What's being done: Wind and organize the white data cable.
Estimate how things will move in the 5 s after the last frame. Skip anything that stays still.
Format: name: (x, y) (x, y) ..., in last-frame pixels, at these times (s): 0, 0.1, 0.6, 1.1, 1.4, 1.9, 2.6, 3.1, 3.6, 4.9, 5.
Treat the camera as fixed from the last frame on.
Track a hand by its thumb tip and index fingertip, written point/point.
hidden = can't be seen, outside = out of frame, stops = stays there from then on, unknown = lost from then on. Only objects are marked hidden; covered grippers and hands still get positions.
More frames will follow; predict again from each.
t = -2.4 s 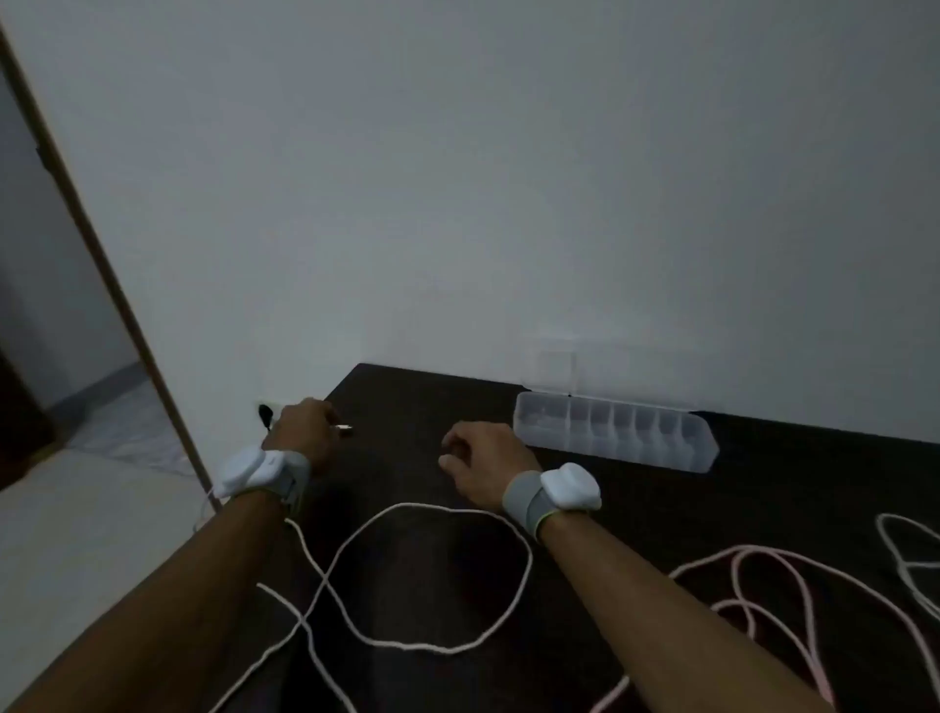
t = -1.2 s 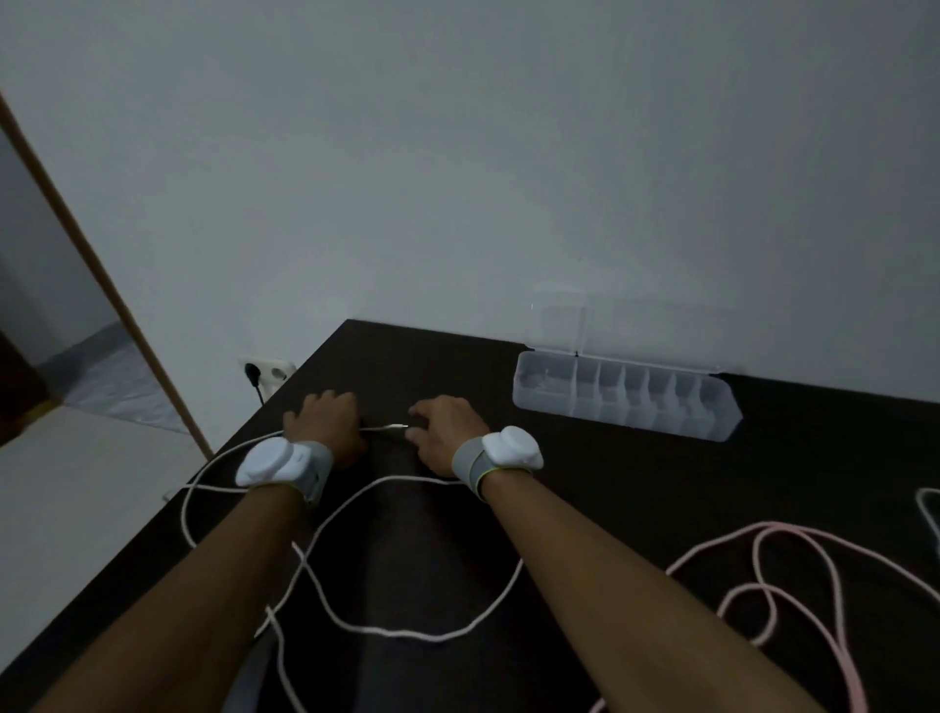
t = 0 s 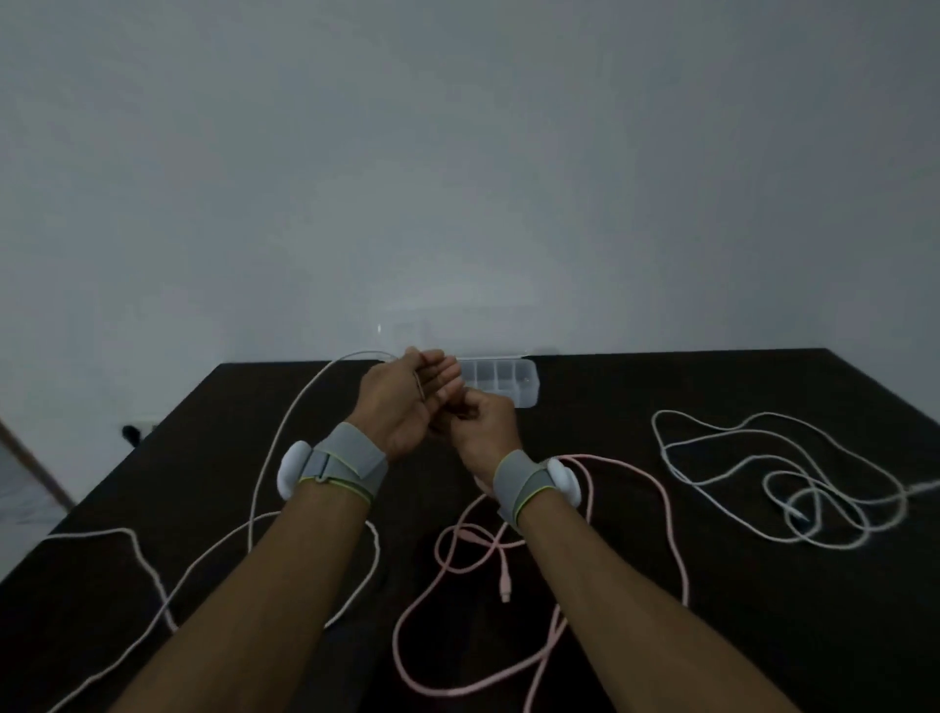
white data cable: (279, 434) (303, 435) (381, 513) (446, 562) (488, 483) (473, 522) (487, 533) (496, 499) (438, 533) (413, 379) (400, 377)
left hand: (416, 350)/(445, 359) (436, 350)/(469, 363) (491, 344)/(525, 372) (409, 331)/(423, 347) (417, 355)/(445, 412) (411, 336)/(431, 334) (417, 323)/(452, 338) (422, 371)/(446, 428) (404, 365)/(419, 425) (412, 330)/(450, 345) (398, 324)/(441, 345)
right hand: (433, 415)/(426, 401) (449, 420)/(445, 402) (455, 374)/(439, 362) (409, 412)/(398, 427) (428, 356)/(431, 376) (410, 418)/(399, 434) (418, 392)/(405, 410) (418, 369)/(435, 399) (400, 417)/(405, 447) (408, 397)/(403, 416) (393, 418)/(381, 438)

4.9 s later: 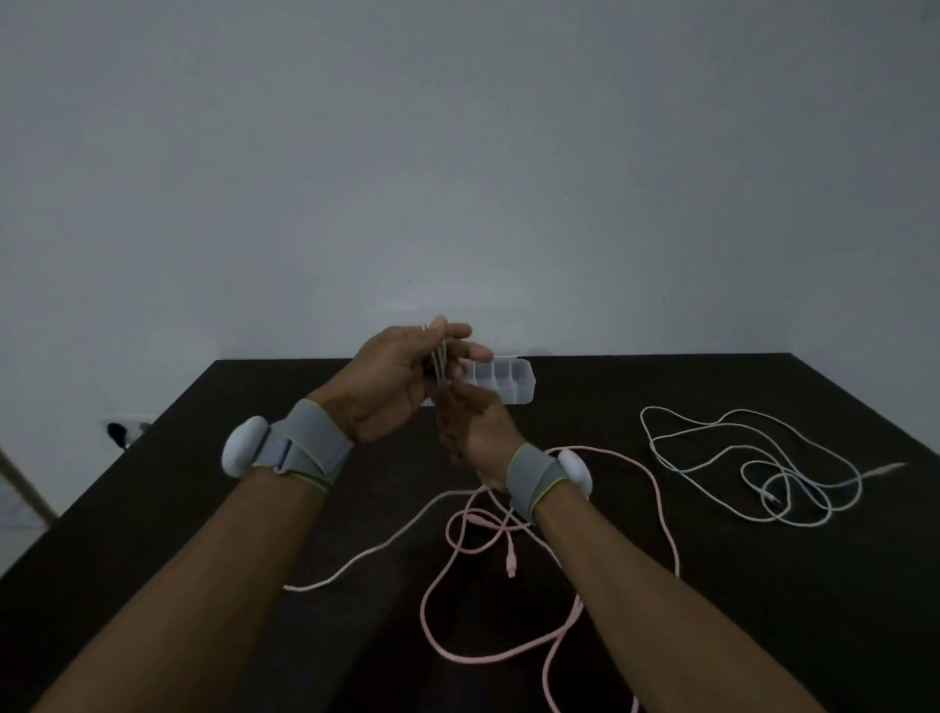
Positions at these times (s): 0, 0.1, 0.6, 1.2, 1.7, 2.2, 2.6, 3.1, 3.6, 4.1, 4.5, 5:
white data cable: (441, 368) (428, 365) (452, 376) (468, 399) (433, 323) (439, 398) (442, 360) (473, 385) (436, 383) (459, 373) (434, 376) (422, 372)
left hand: (444, 321)/(475, 337) (430, 316)/(468, 336) (436, 315)/(496, 362) (436, 356)/(444, 408) (418, 281)/(471, 298) (440, 341)/(473, 400) (413, 302)/(474, 334) (459, 327)/(513, 382) (434, 341)/(466, 393) (435, 315)/(499, 359) (409, 330)/(457, 347) (437, 363)/(456, 365)
right hand: (433, 385)/(430, 402) (419, 404)/(407, 423) (465, 363)/(462, 371) (444, 366)/(449, 391) (442, 387)/(428, 404) (450, 351)/(461, 363) (435, 407)/(428, 429) (475, 325)/(483, 356) (447, 376)/(453, 401) (475, 372)/(464, 384) (453, 408)/(449, 415) (445, 406)/(436, 395)

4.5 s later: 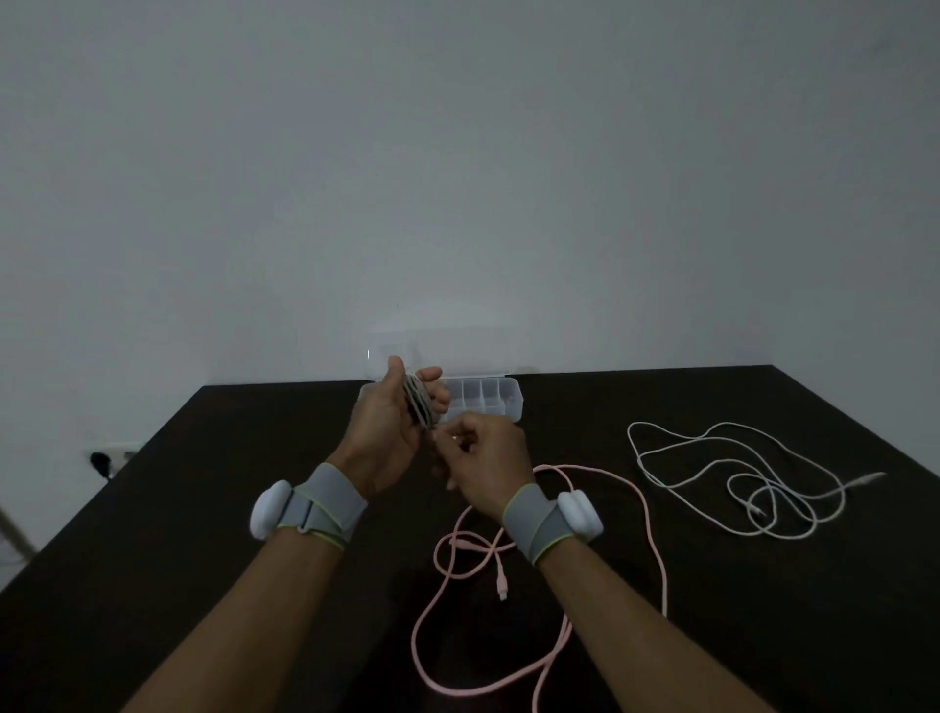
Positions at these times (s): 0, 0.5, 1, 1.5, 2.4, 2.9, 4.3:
white data cable: (419, 400) (407, 396) (423, 420) (417, 408) (411, 423) (410, 423) (418, 445)
left hand: (393, 355)/(441, 370) (422, 387)/(441, 388) (415, 375)/(449, 390) (402, 366)/(438, 380) (394, 387)/(432, 398) (390, 393)/(432, 400) (415, 436)/(423, 435)
right hand: (439, 431)/(435, 438) (431, 429)/(421, 419) (442, 422)/(422, 424) (444, 428)/(444, 423) (426, 450)/(421, 450) (423, 435)/(435, 428) (436, 448)/(423, 446)

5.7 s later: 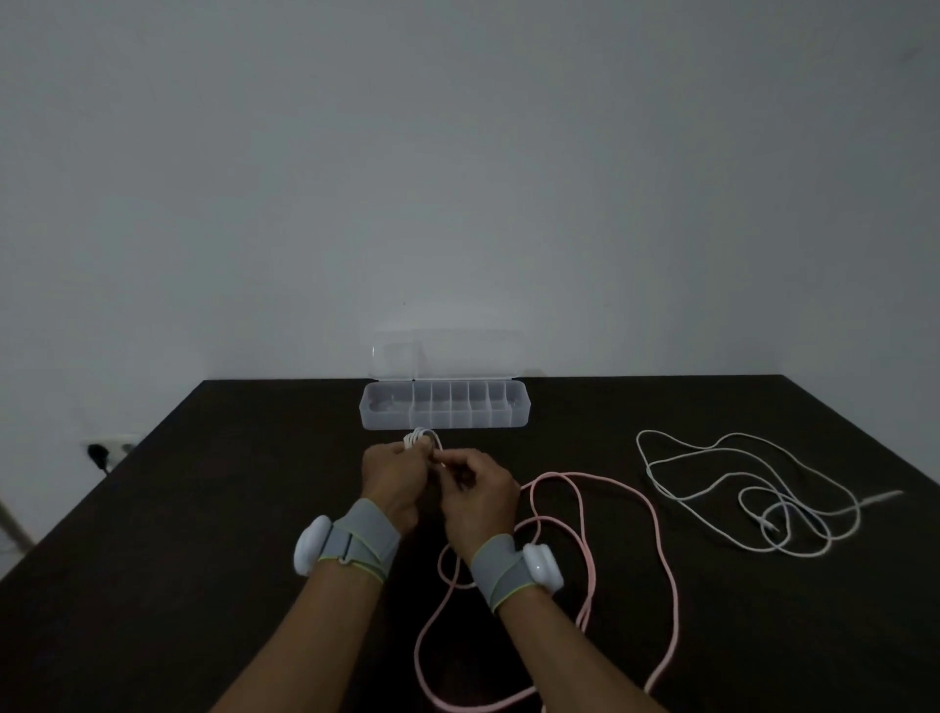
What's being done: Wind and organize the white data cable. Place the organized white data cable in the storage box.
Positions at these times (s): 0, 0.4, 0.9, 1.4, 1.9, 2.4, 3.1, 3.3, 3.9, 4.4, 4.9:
white data cable: (423, 442) (426, 436) (436, 441) (449, 455) (436, 411) (436, 380) (441, 397) (442, 403) (445, 422) stops
pink data cable: (566, 588) (566, 588) (566, 588) (566, 588) (566, 588) (566, 588) (566, 588) (566, 588) (566, 588) (566, 588) (543, 622)
clear plastic storage box: (445, 400) (445, 400) (445, 400) (445, 400) (445, 400) (445, 400) (445, 400) (445, 400) (446, 414) (451, 423) (451, 423)
left hand: (429, 443)/(438, 448) (435, 435)/(445, 445) (442, 449)/(452, 445) (453, 439)/(429, 434) (437, 397)/(445, 407) (442, 371)/(435, 385) (445, 378)/(425, 391) (441, 381)/(426, 396) (437, 407)/(432, 426) (419, 376)/(415, 410) (469, 509)/(455, 509)
right hand: (443, 470)/(437, 455) (439, 458)/(449, 450) (442, 466)/(441, 448) (458, 457)/(452, 448) (444, 417)/(444, 405) (442, 385)/(442, 382) (449, 392)/(444, 393) (445, 390)/(436, 394) (453, 419)/(446, 418) (474, 423)/(463, 401) (484, 538)/(489, 524)

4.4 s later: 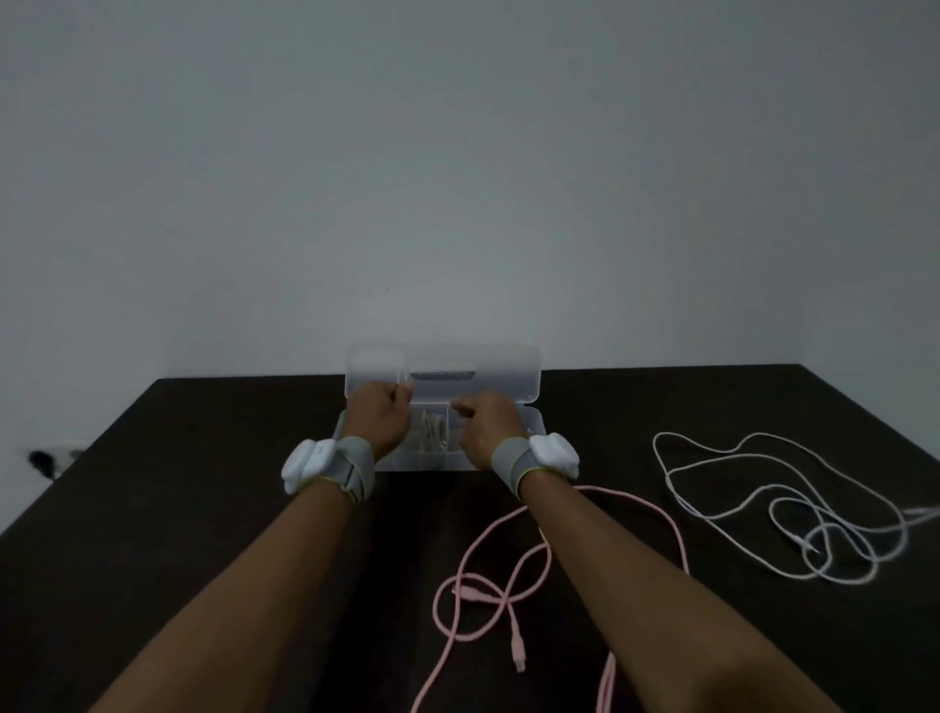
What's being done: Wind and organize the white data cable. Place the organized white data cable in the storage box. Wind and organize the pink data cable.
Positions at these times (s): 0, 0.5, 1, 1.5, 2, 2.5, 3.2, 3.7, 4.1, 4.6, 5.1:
pink data cable: (536, 603) (539, 620) (525, 608) (498, 591) (496, 588) (489, 597) (495, 601) (490, 595) (492, 598) (487, 600) (485, 607)
left hand: (406, 377)/(402, 415) (468, 538)/(451, 535) (400, 558)/(386, 530) (397, 450)/(425, 453) (355, 438)/(345, 399) (418, 449)/(424, 511) (392, 424)/(416, 404) (435, 430)/(469, 439) (390, 399)/(437, 425) (394, 429)/(411, 456) (425, 422)/(487, 510)
right hand: (470, 430)/(457, 403) (487, 574)/(492, 554) (474, 561)/(473, 555) (396, 440)/(398, 454) (402, 482)/(395, 475) (411, 466)/(419, 449) (404, 480)/(390, 506) (424, 490)/(422, 467) (419, 494)/(411, 525) (385, 525)/(395, 540) (418, 474)/(429, 486)

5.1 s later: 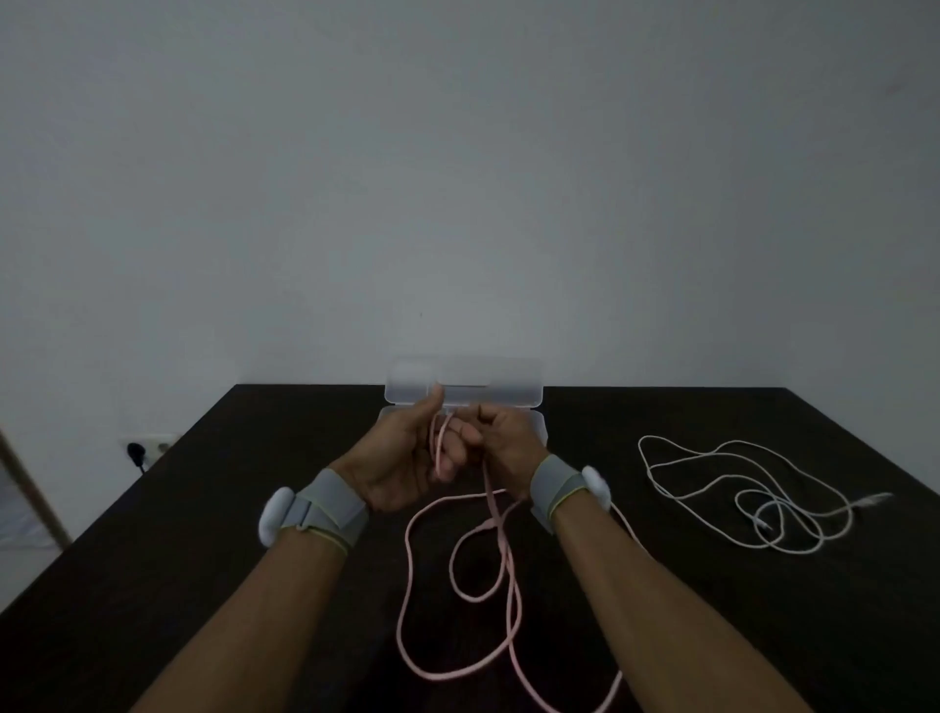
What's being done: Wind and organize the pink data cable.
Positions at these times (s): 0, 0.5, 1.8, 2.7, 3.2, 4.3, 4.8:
pink data cable: (492, 573) (457, 554) (472, 516) (488, 539) (468, 529) (481, 496) (448, 517)
left hand: (446, 385)/(485, 440) (422, 378)/(438, 404) (461, 404)/(461, 466) (479, 411)/(495, 444) (431, 374)/(466, 399) (442, 363)/(510, 434) (418, 373)/(455, 422)
right hand: (440, 430)/(448, 441) (435, 494)/(425, 487) (461, 426)/(451, 423) (467, 394)/(473, 401) (453, 436)/(452, 447) (463, 380)/(468, 397) (427, 466)/(424, 482)

